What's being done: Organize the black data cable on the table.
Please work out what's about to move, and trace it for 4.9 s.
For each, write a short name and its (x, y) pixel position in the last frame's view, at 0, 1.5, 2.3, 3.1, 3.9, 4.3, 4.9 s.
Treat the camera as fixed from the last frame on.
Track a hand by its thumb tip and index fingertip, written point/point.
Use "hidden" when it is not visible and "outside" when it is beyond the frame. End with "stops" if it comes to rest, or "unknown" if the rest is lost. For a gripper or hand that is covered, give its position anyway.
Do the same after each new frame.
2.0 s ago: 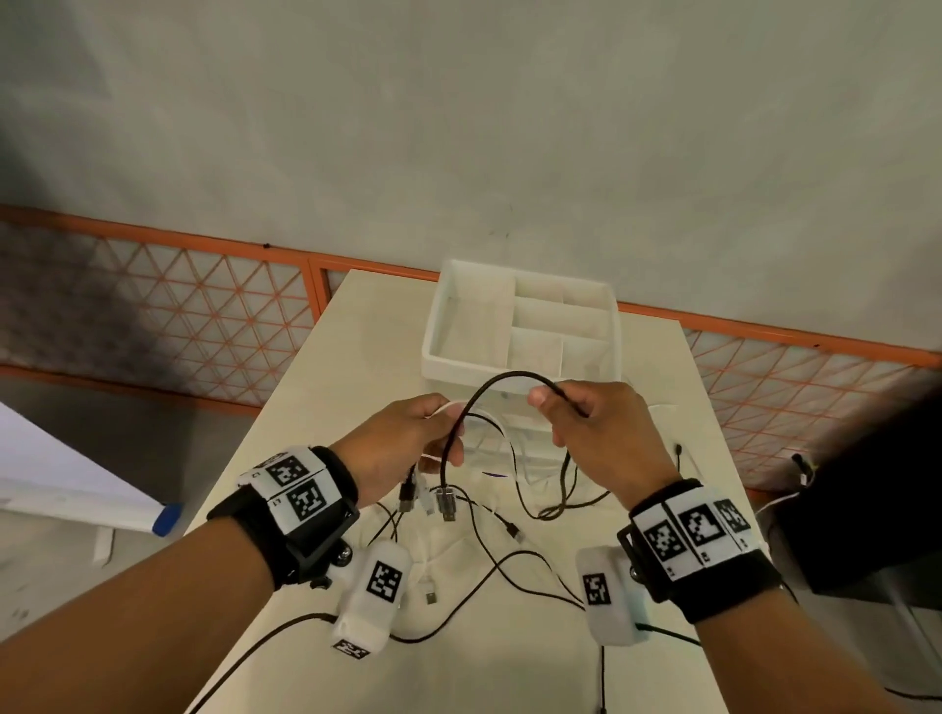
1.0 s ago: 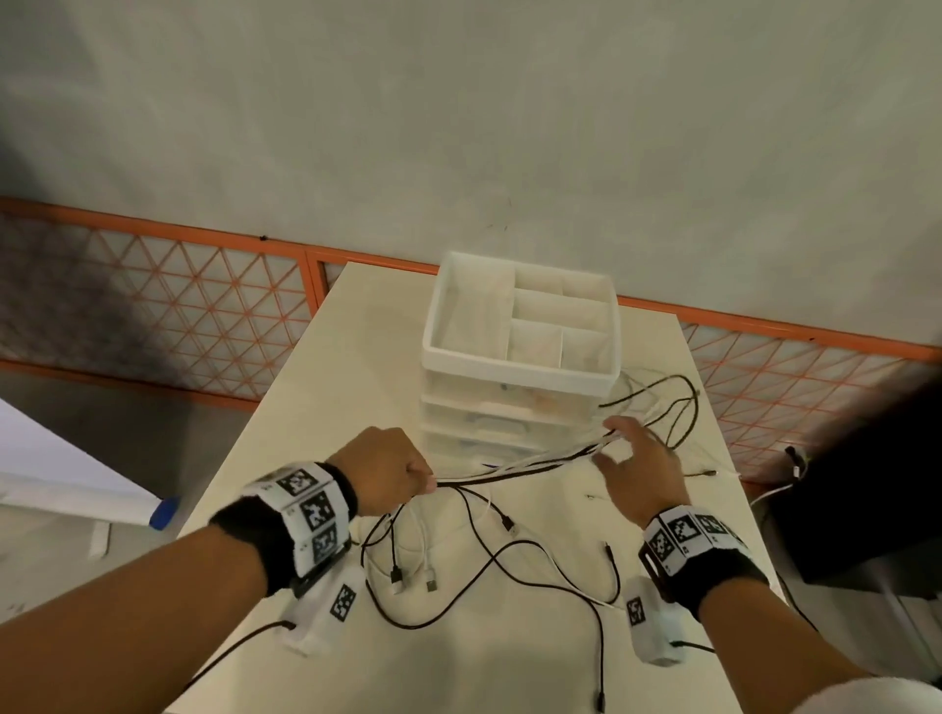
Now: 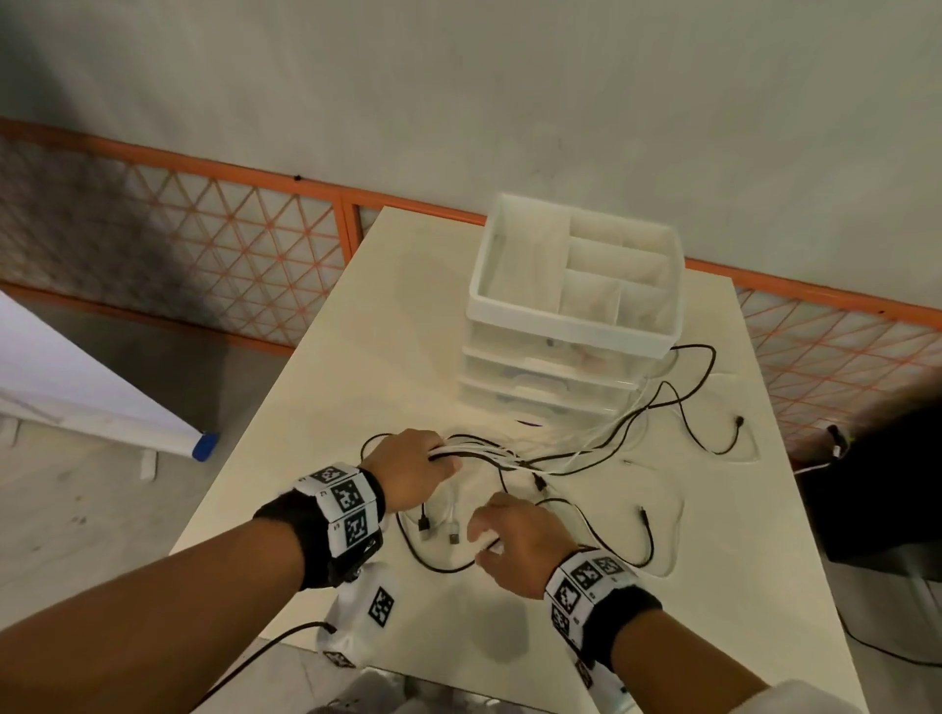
bundle of black and white data cables: (508, 459) (555, 402) (555, 400) (553, 390) (552, 384) (572, 362) (558, 371)
left hand: (459, 454)/(446, 473) (493, 360)/(482, 385) (469, 335)/(462, 353) (477, 306)/(474, 329) (522, 341)/(524, 369) (556, 393)/(546, 405) (515, 313)/(553, 369)
right hand: (475, 550)/(467, 533) (810, 281)/(791, 284) (802, 245)/(783, 242) (766, 305)/(743, 334) (622, 371)/(626, 312) (601, 366)/(585, 359) (576, 365)/(557, 345)

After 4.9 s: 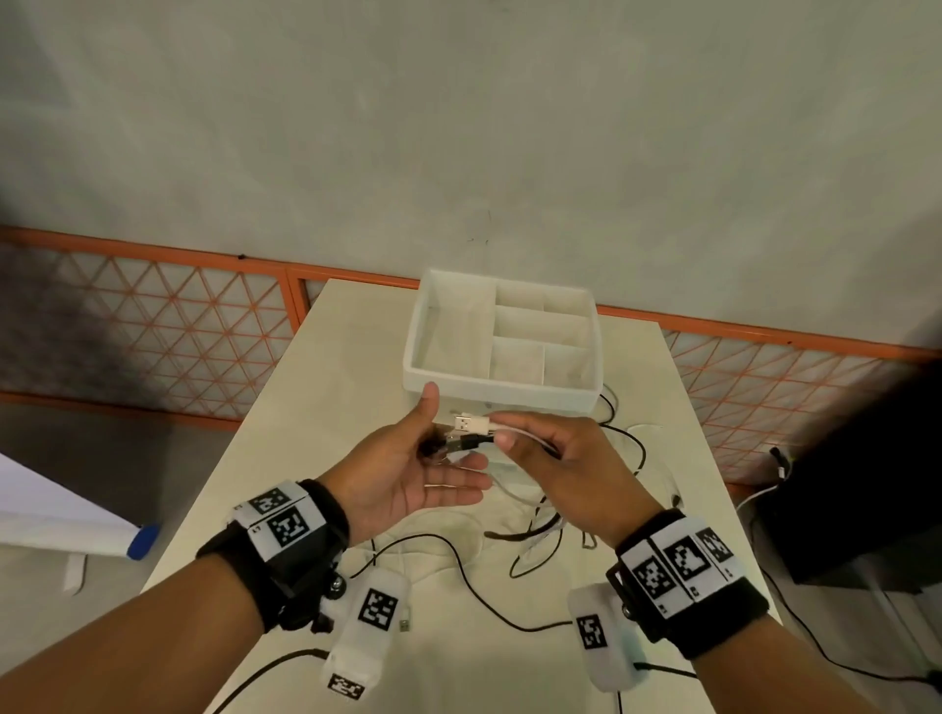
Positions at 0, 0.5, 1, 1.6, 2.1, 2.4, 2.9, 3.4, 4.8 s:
bundle of black and white data cables: (486, 439) (495, 470) (500, 480) (513, 483) (485, 507) (470, 513) (444, 490) (480, 429) (494, 475)
left hand: (439, 388)/(484, 436) (495, 419)/(504, 479) (534, 402)/(525, 442) (400, 471)/(402, 502) (392, 497)/(396, 501) (376, 508)/(359, 531) (392, 488)/(391, 498) (453, 430)/(450, 455) (409, 427)/(400, 455)
right hand: (501, 431)/(483, 413) (477, 455)/(464, 459) (470, 481)/(454, 470) (613, 458)/(619, 427) (432, 587)/(404, 574) (432, 609)/(412, 609) (525, 384)/(505, 376) (437, 495)/(447, 488) (630, 434)/(622, 431)

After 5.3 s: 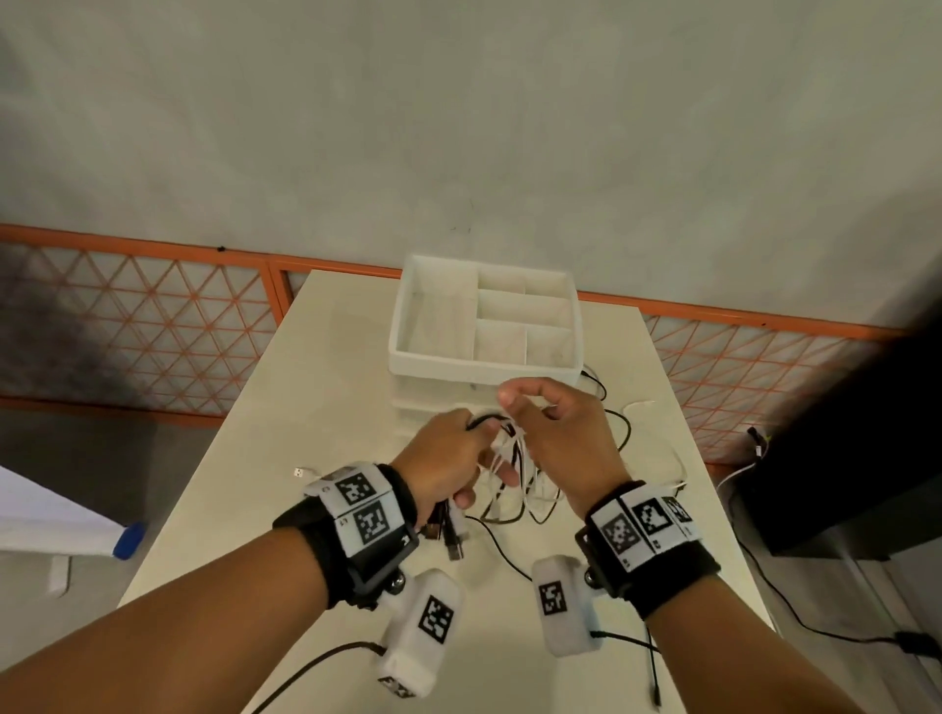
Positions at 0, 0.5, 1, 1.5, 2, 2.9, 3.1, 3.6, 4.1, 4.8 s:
bundle of black and white data cables: (503, 449) (485, 463) (507, 404) (478, 445) (473, 481) (475, 450) (485, 457) (475, 441) (454, 418) (462, 442)
thin black data cable: (515, 568) (515, 568) (515, 568) (515, 568) (455, 532) (534, 396) (567, 353) hidden hidden hidden
left hand: (499, 417)/(506, 439) (406, 424)/(399, 445) (490, 359)/(484, 411) (400, 452)/(396, 477) (391, 462)/(371, 483) (404, 415)/(398, 434) (406, 421)/(397, 448) (417, 410)/(409, 427) (433, 417)/(436, 434) (452, 407)/(448, 455)
right hand: (507, 388)/(501, 393) (622, 406)/(660, 412) (466, 430)/(482, 409) (528, 458)/(541, 417) (469, 543)/(471, 531) (636, 375)/(633, 400) (668, 318)/(652, 342) (539, 439)/(534, 389) (476, 415)/(471, 415) (442, 466)/(455, 468)

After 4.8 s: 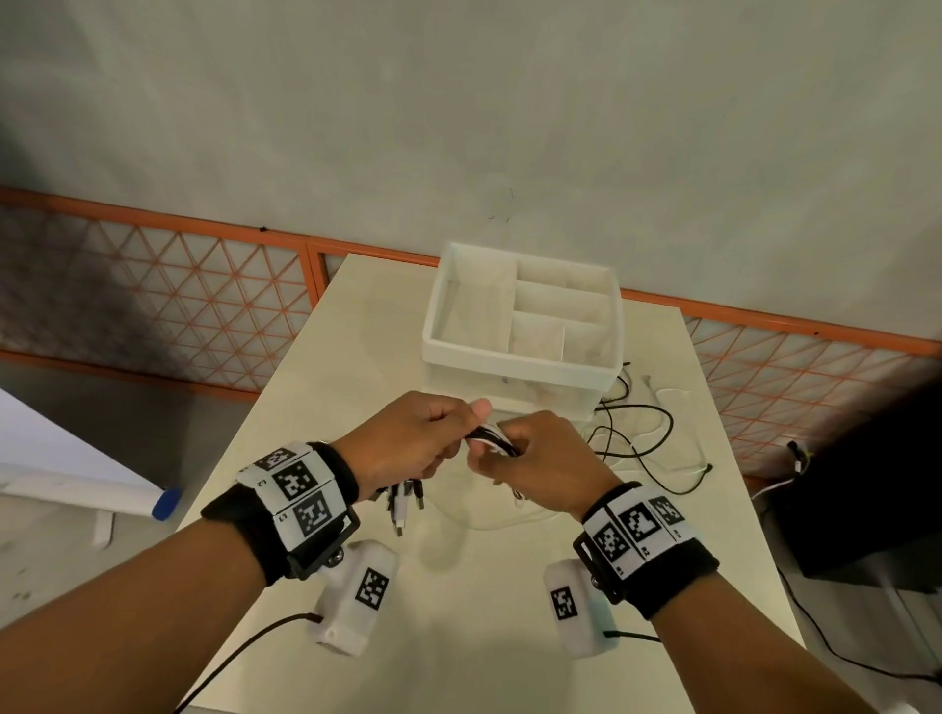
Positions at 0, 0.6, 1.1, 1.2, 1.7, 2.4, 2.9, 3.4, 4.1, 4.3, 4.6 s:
bundle of black and white data cables: (493, 437) (479, 483) (465, 440) (468, 433) (511, 453) (531, 457) (517, 432) (495, 422) (504, 443) stops
left hand: (486, 400)/(478, 449) (416, 456)/(411, 478) (441, 437)/(447, 448) (446, 434)/(449, 449) (427, 433)/(428, 452) (456, 395)/(461, 434) (490, 447)/(502, 450) (474, 363)/(501, 401) (501, 388)/(498, 422) (526, 392)/(512, 435) (500, 403)/(484, 413)
right hand: (471, 459)/(483, 462) (520, 520)/(518, 488) (476, 476)/(470, 481) (494, 429)/(484, 430) (634, 387)/(632, 392) (640, 464)/(633, 417) (534, 445)/(518, 412) (510, 421)/(492, 394) (491, 443)/(480, 398) (491, 445)/(474, 427) (491, 464)/(516, 479)

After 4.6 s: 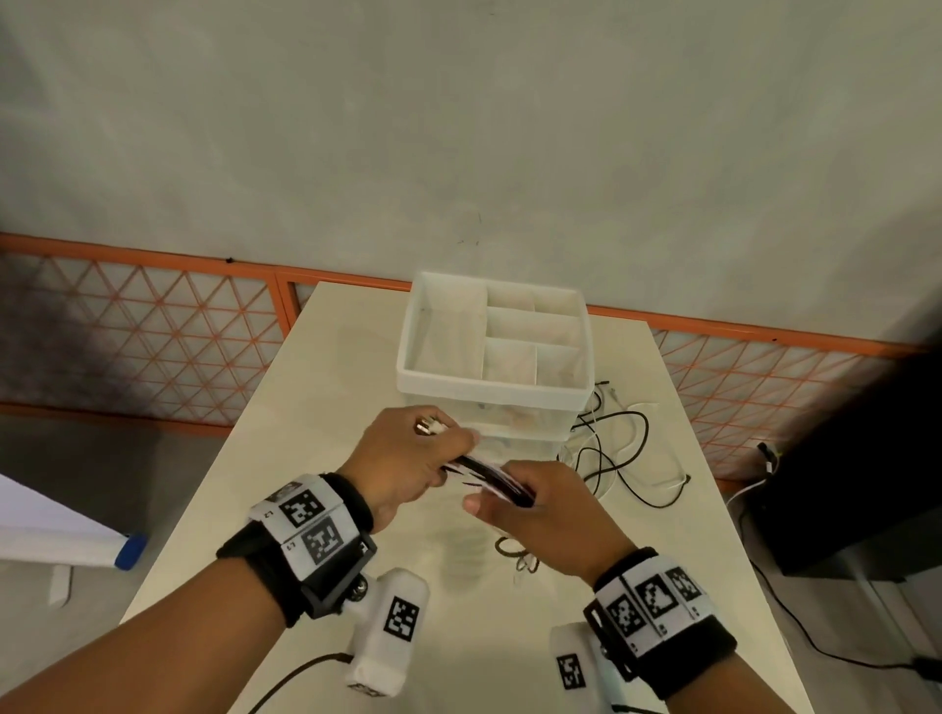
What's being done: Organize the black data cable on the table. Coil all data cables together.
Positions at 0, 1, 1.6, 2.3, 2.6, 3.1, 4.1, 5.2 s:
bundle of black and white data cables: (489, 476) (530, 404) (536, 374) (495, 429) (500, 380) (510, 388) (522, 372) (508, 400)
left hand: (476, 432)/(461, 443) (480, 372)/(457, 419) (431, 353)/(421, 388) (481, 347)/(442, 372) (456, 335)/(451, 375) (484, 337)/(447, 369) (383, 383)/(403, 402) (512, 330)/(554, 406)
right hand: (471, 495)/(497, 508) (601, 415)/(613, 402) (632, 373)/(666, 323) (497, 414)/(551, 340) (522, 406)/(532, 397) (501, 414)/(505, 375) (639, 371)/(631, 334) (538, 375)/(552, 350)

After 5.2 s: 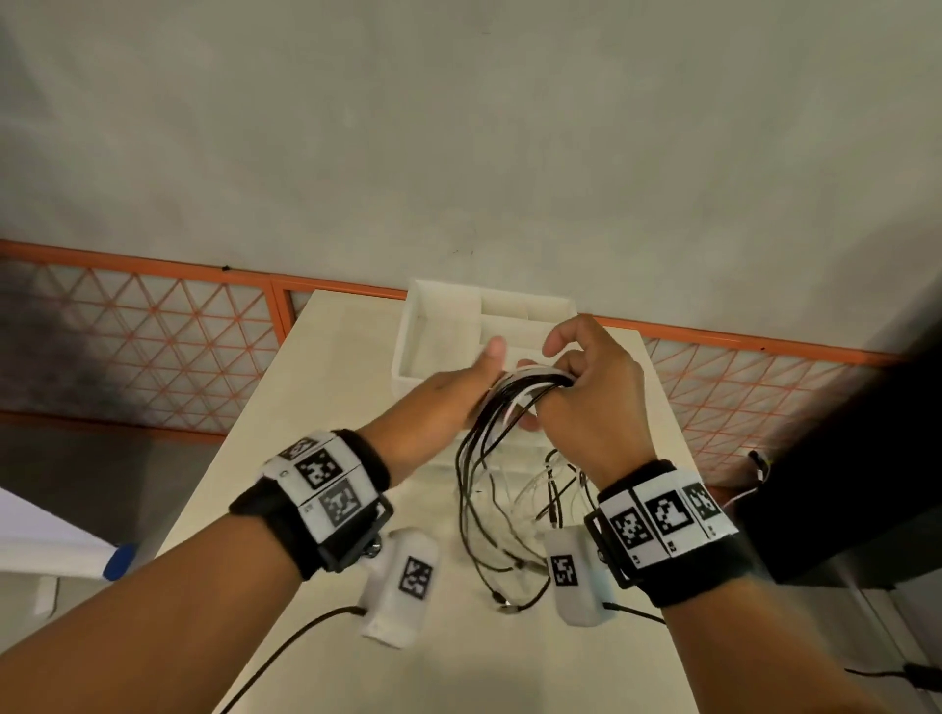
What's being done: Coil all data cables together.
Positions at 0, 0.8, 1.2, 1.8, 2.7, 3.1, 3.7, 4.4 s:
bundle of black and white data cables: (500, 405) (514, 387) (499, 397) (498, 403) (477, 377) (504, 382) (513, 394) (505, 392)
left hand: (504, 336)/(545, 411) (441, 306)/(441, 360) (441, 303)/(417, 370) (413, 338)/(419, 380) (400, 286)/(406, 330) (491, 323)/(485, 389) (484, 303)/(476, 368) (437, 274)/(397, 320)
right hand: (530, 380)/(543, 356) (557, 430)/(590, 456) (568, 456)/(560, 462) (588, 455)/(565, 435) (598, 457)/(592, 442) (473, 390)/(494, 345) (547, 481)/(558, 470) (573, 521)/(599, 549)

